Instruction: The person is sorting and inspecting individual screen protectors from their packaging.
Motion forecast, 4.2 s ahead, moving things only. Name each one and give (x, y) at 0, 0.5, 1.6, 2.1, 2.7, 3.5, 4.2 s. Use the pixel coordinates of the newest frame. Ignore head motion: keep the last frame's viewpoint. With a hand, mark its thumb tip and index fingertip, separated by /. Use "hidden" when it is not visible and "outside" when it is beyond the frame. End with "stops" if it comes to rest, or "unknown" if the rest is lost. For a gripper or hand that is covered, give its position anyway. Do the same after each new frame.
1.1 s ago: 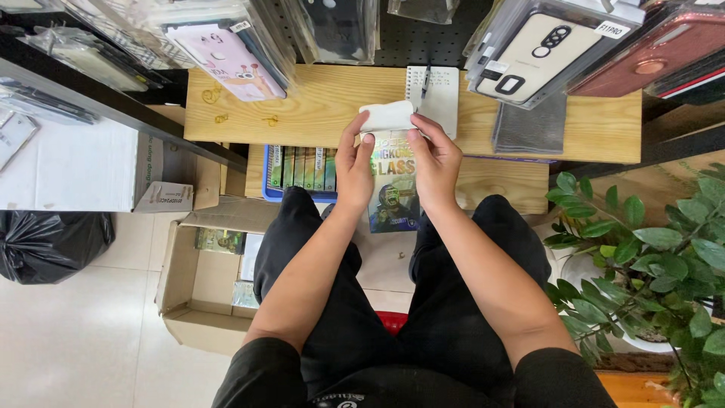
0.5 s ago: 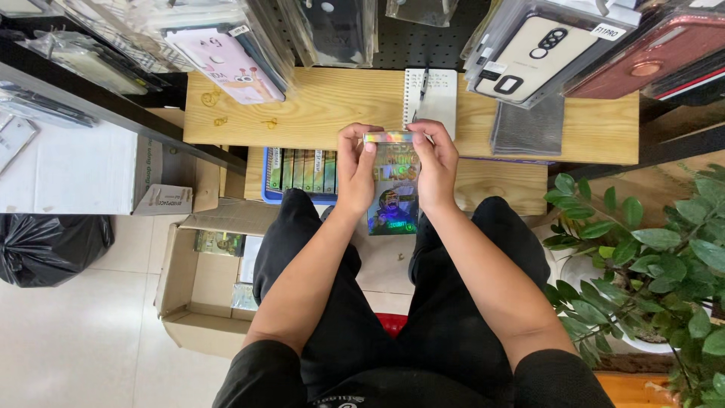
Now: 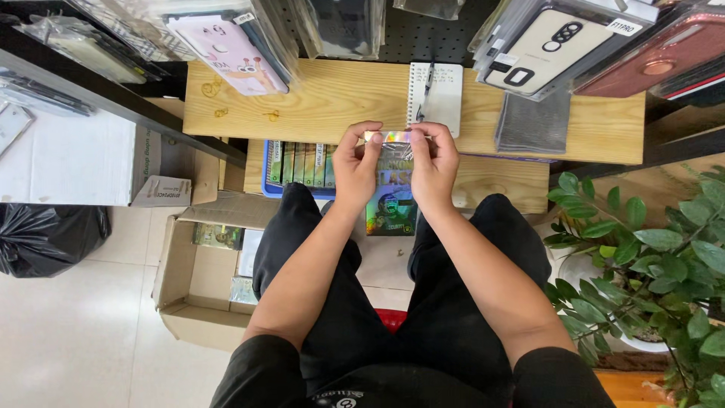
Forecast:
holographic screen protector package: (391, 185) (395, 187) (386, 179) (368, 129) (359, 153) stops
small white spiral notepad with pen: (435, 97) (435, 97) (435, 97) (435, 97) (441, 124) (442, 134) (417, 138)
left hand: (375, 138)/(379, 128) (380, 138)/(386, 134) (371, 123)/(373, 122) (364, 130)/(342, 119) (459, 316)/(463, 294) outside outside
right hand: (416, 132)/(413, 127) (413, 135)/(411, 133) (390, 140)/(400, 117) (397, 145)/(411, 106) (442, 145)/(434, 129) (445, 150)/(435, 135) (438, 150)/(425, 137)

